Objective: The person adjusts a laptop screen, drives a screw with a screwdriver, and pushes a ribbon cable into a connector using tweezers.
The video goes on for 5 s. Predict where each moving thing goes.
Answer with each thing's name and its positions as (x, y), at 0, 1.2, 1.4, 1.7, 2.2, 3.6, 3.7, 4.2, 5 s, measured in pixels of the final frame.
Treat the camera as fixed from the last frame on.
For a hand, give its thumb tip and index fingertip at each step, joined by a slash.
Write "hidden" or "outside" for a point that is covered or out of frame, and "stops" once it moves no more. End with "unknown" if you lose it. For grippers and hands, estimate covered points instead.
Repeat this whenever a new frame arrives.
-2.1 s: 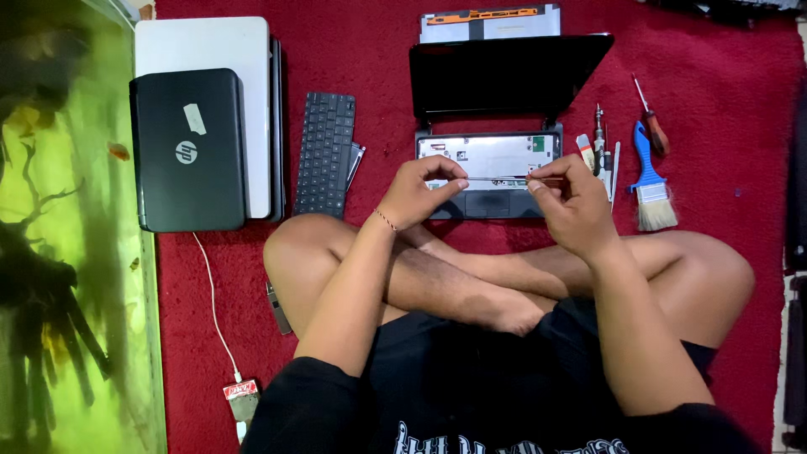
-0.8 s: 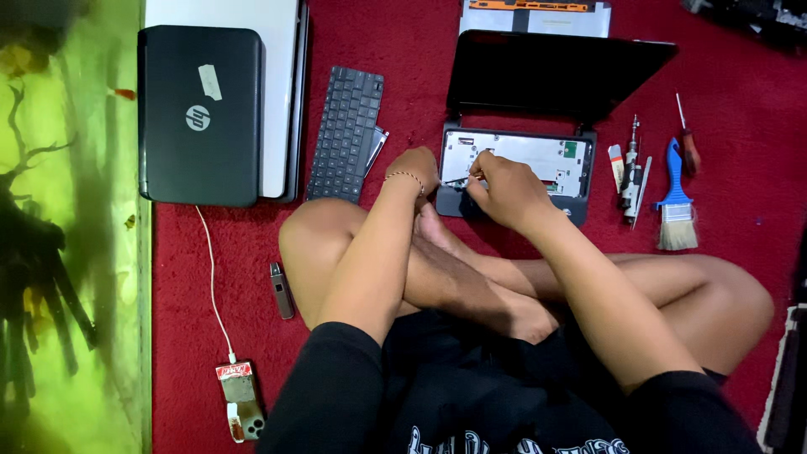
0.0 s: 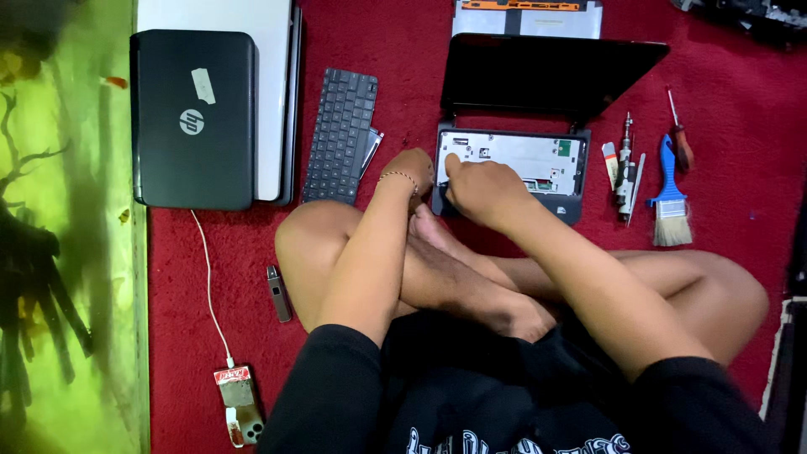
small red-handled screwdriver: (445, 184) (442, 179) (444, 180) (443, 181) (444, 179) hidden hidden hidden (605, 183)
left hand: (428, 176)/(422, 177) (445, 184)/(448, 178) (450, 196)/(452, 188) (446, 190)/(453, 182) (444, 197)/(450, 193) (438, 183)/(447, 175) (439, 186)/(442, 171) (434, 189)/(440, 186) (436, 189)/(441, 183)
right hand: (449, 186)/(460, 178) (455, 171)/(461, 169) (456, 178)/(456, 173) (453, 184)/(452, 174) (461, 174)/(461, 175) (449, 172)/(449, 173) (449, 171)/(450, 172) (452, 181)/(449, 181) (606, 188)/(610, 178)

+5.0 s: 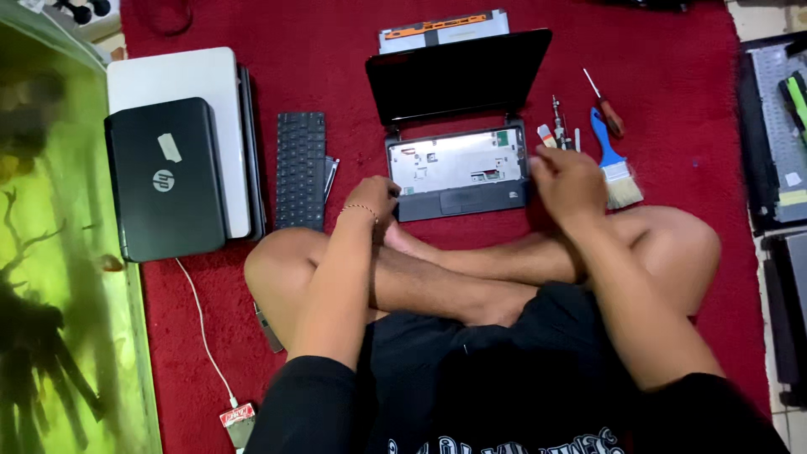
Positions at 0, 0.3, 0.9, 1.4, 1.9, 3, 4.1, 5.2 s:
small red-handled screwdriver: (535, 159) (550, 162) (535, 175) (529, 178) stops
black laptop keyboard: (300, 172) (300, 172) (300, 172) (308, 156) (303, 174) (463, 147) (450, 143) (443, 152)
left hand: (394, 199)/(398, 194) (391, 199)/(394, 191) (391, 202)/(390, 196) (315, 166)/(308, 144) (313, 202)/(272, 155) (401, 164)/(372, 124) (385, 148)/(381, 136) (453, 181)/(458, 183)
right hand: (535, 163)/(537, 154) (550, 167)/(556, 161) (538, 190)/(542, 186) (439, 178)/(437, 169) (309, 159)/(313, 129) (524, 132)/(534, 113) (523, 135)/(511, 121) (577, 145)/(586, 115)

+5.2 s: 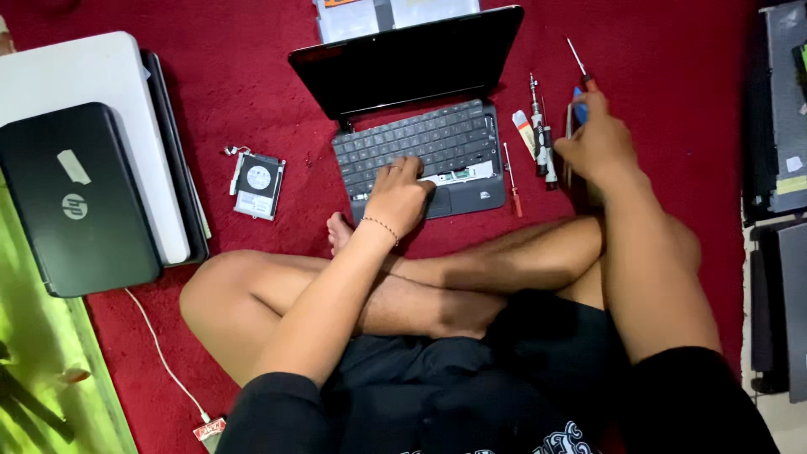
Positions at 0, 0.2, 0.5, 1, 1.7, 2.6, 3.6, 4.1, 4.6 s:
metal tweezers: (569, 136) (561, 152) (499, 158) (494, 139) (455, 179) (453, 177) (479, 177) stops
left hand: (424, 189)/(429, 190) (422, 190)/(430, 176) (427, 192)/(441, 175) (435, 197)/(453, 177) (431, 192)/(432, 190) (430, 193)/(435, 185) (431, 194)/(441, 184) (432, 194)/(446, 178) (430, 194)/(448, 180)
right hand: (565, 144)/(576, 107) (576, 137)/(588, 106) (524, 160)/(533, 143) (498, 150)/(495, 159) (464, 196)/(466, 187) (460, 197)/(456, 178) (489, 182)/(485, 175) stops

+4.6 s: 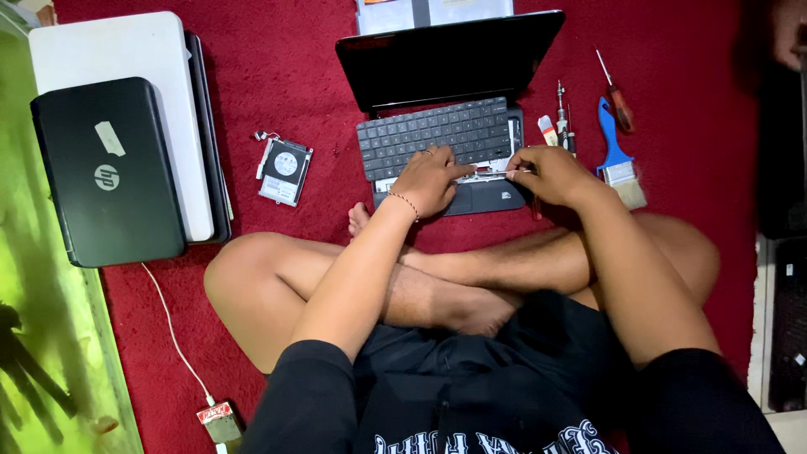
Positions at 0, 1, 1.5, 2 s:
metal tweezers: (507, 172) (481, 193) (489, 182) (491, 175)
right hand: (511, 178)/(510, 171) (498, 200)/(482, 182) (509, 191)/(493, 174) (507, 185)/(501, 174)

